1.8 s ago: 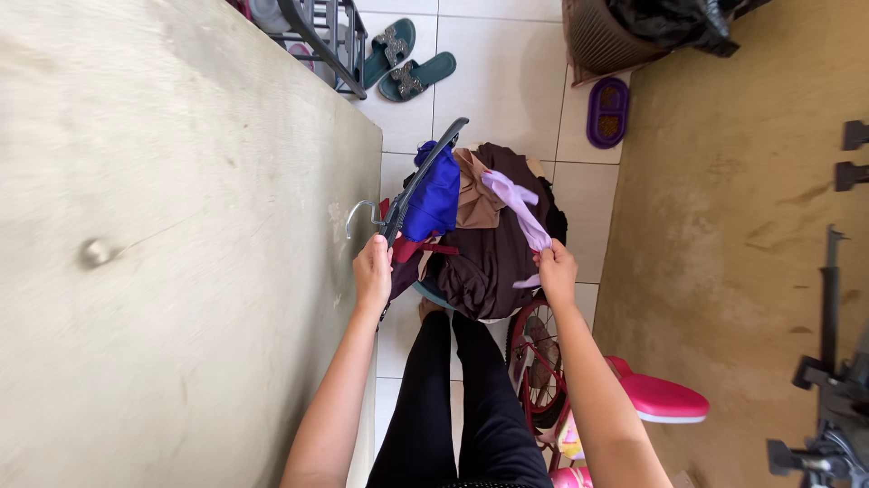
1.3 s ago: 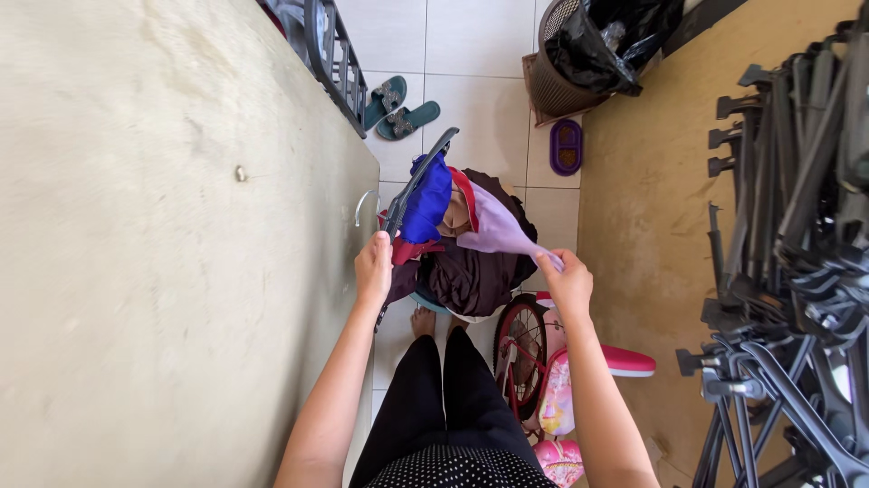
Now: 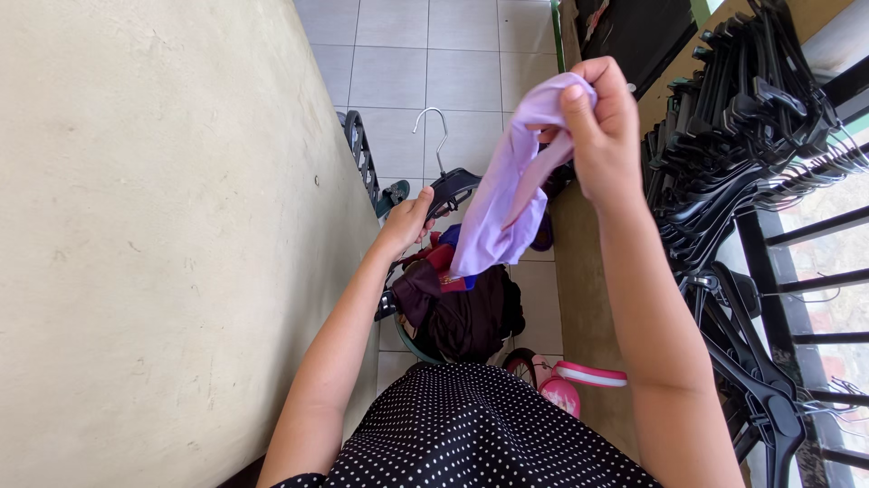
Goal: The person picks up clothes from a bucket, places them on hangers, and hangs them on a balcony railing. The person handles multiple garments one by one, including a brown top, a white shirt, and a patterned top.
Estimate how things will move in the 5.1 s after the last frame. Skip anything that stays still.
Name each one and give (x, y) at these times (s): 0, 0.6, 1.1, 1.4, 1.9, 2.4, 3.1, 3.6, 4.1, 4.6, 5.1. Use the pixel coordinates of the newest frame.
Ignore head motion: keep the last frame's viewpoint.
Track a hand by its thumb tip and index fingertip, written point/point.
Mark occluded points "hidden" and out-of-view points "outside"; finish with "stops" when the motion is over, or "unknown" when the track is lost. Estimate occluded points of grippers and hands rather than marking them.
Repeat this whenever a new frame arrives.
black hanger with blue, red and maroon garments: (451, 190) (457, 174) (465, 168) (473, 143) (486, 144) (464, 140) (460, 145) (461, 140) (471, 140) (479, 131) (468, 131)
lilac cloth with red trim: (513, 183) (487, 226) (501, 239) (499, 197) (516, 192) (459, 219) (491, 209) (480, 203) (487, 190) (492, 191) (465, 209)
left hand: (427, 188)/(442, 219) (426, 171)/(426, 214) (432, 171)/(451, 203) (439, 147)/(456, 179) (458, 145)/(463, 187) (435, 146)/(447, 185) (428, 155)/(445, 187) (430, 151)/(439, 184) (443, 153)/(448, 184) (453, 142)/(459, 170) (440, 145)/(447, 177)
right hand: (575, 86)/(569, 90) (466, 227)/(462, 218) (457, 196)/(459, 193) (479, 246)/(491, 224) (511, 191)/(521, 194) (496, 202)/(507, 199) (547, 156)/(551, 164) (530, 170)/(531, 178) (496, 205)/(506, 191) (445, 234)/(449, 233) (491, 188)/(498, 181)

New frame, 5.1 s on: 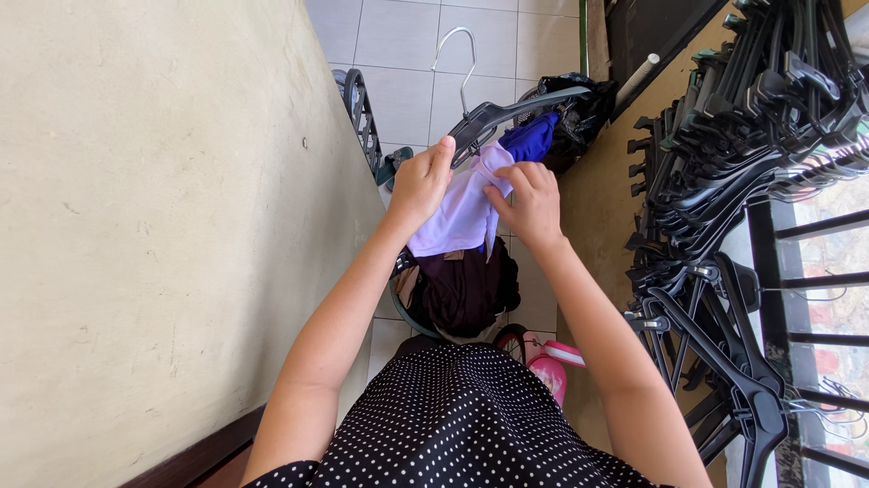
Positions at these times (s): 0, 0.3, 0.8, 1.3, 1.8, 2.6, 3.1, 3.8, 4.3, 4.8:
black hanger with blue, red and maroon garments: (477, 126) (475, 137) (470, 143) (482, 156) (504, 155) (521, 173) (561, 244) (698, 415) outside outside
lilac cloth with red trim: (464, 207) (459, 220) (458, 221) (480, 214) (499, 199) (477, 228) (505, 277) (614, 398) outside outside
left hand: (447, 137)/(449, 173) (447, 149)/(446, 182) (441, 156)/(438, 190) (452, 163)/(443, 195) (470, 162)/(465, 187) (488, 154)/(456, 185) (553, 216)/(510, 234) (709, 387)/(643, 360) outside outside
right hand: (493, 188)/(501, 181) (486, 179)/(490, 180) (489, 178)/(497, 175) (522, 183)/(532, 174) (463, 231)/(463, 223) (597, 250)/(625, 225) (600, 328)/(606, 326) outside outside outside

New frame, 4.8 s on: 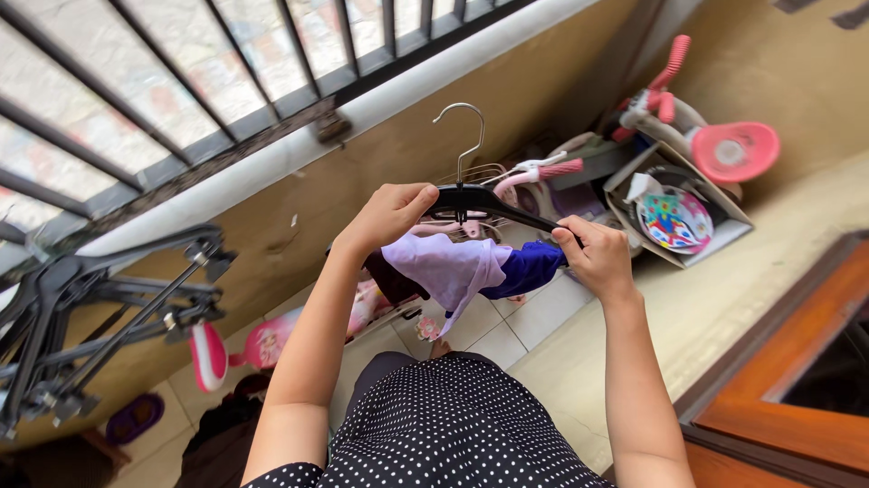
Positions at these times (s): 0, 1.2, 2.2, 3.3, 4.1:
black hanger with blue, red and maroon garments: (462, 199) (803, 23) hidden outside outside
lilac cloth with red trim: (448, 267) (692, 130) hidden outside outside
left hand: (435, 190)/(432, 205) (679, 80)/(706, 45) outside outside outside
right hand: (553, 228)/(561, 228) (866, 154)/(856, 169) unknown

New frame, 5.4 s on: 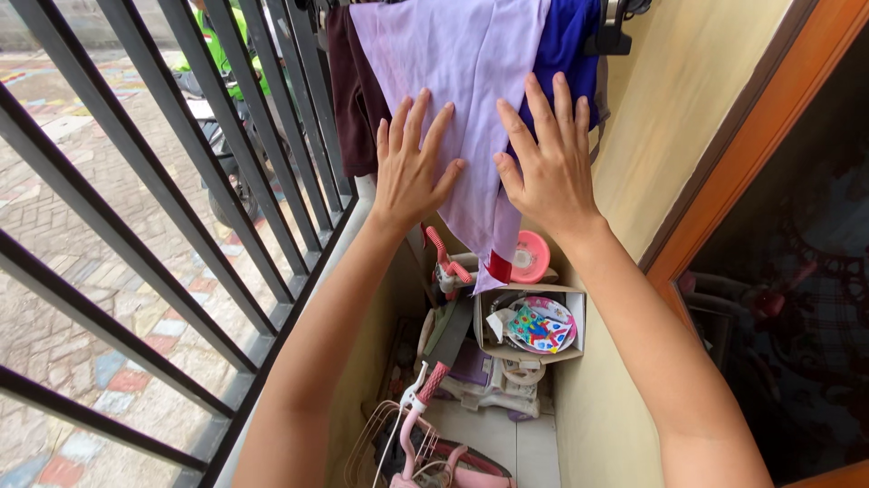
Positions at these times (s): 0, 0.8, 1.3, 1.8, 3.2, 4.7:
left hand: (462, 163)/(448, 105) (477, 349)/(460, 302) (492, 467)/(471, 424) outside outside unknown
right hand: (499, 155)/(501, 104) (511, 357)/(514, 311) (515, 456)/(504, 416) outside outside outside

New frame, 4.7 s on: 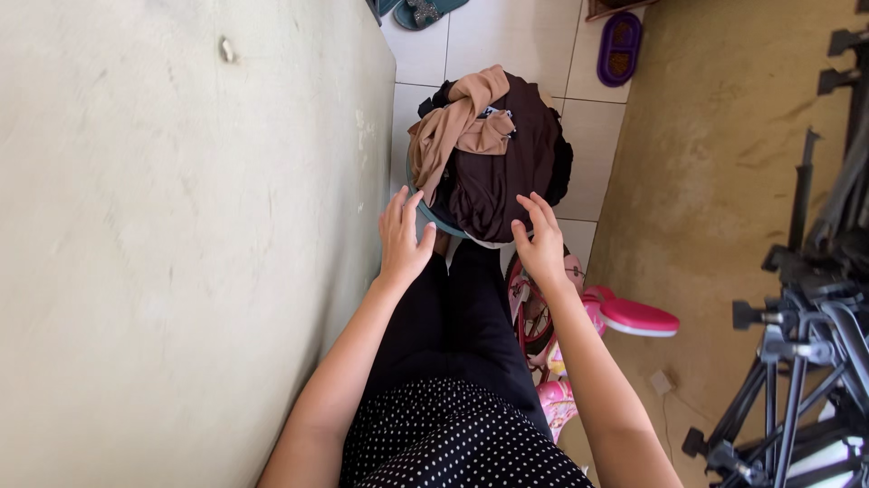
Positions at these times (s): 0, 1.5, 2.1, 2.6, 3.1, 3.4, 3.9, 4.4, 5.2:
tan elastic-waist pants: (455, 126) (476, 175) (486, 187) (477, 193) (428, 261) (428, 323) (450, 395) (511, 447) (576, 462)
left hand: (431, 225)/(419, 191) (471, 200)/(463, 167) (477, 201)/(476, 197) (474, 190)/(484, 194) (417, 264)/(420, 234) (440, 401)/(428, 339) (466, 405)/(459, 361) (517, 464)/(528, 440) (597, 475)/(603, 461)
right hand: (517, 220)/(521, 196) (513, 215)/(516, 199) (523, 191)/(523, 177) (495, 197)/(511, 166) (457, 294)/(448, 264) (481, 328)/(455, 298) outside/(517, 458) outside outside

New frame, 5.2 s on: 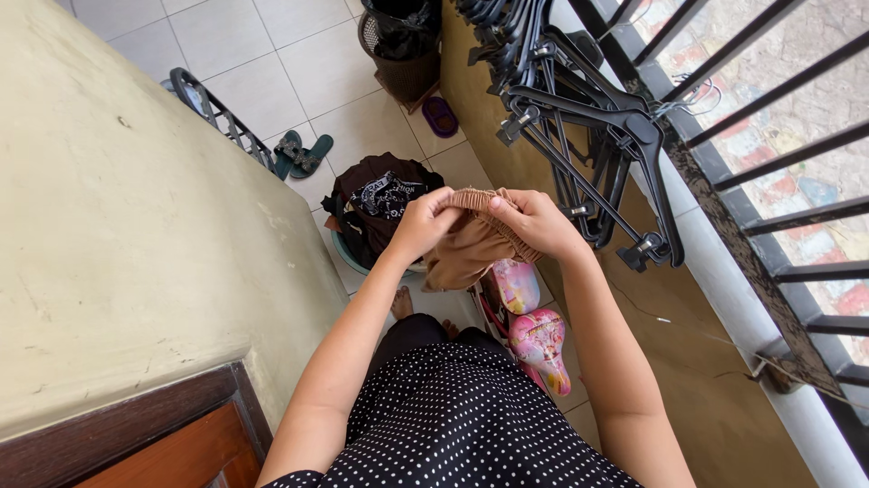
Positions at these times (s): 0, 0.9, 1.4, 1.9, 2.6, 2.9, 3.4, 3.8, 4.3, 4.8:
tan elastic-waist pants: (470, 237) (449, 191) (426, 186) (397, 198) (393, 214) (383, 226) (404, 213) (407, 212) (402, 216) (396, 229)
black clip hanger with metal hook: (638, 131) (628, 75) (621, 135) (567, 156) (461, 127) (443, 125) (390, 144) (409, 169) (393, 180) (378, 197)
left hand: (459, 209)/(463, 204) (444, 168)/(444, 167) (410, 141)/(415, 138) (398, 136)/(387, 140) (406, 164)/(378, 161) (387, 168)/(370, 164) (341, 183)/(328, 187) (362, 196)/(349, 192) (369, 206)/(351, 208) (361, 204)/(365, 207)
right hand: (491, 203)/(484, 203) (648, 138)/(654, 126) (626, 198)/(629, 195) (597, 189)/(606, 181) (462, 207)/(459, 190) (411, 239)/(408, 215) (520, 190)/(529, 178) (505, 176)/(509, 171) (459, 170)/(459, 152) (425, 182)/(420, 181)

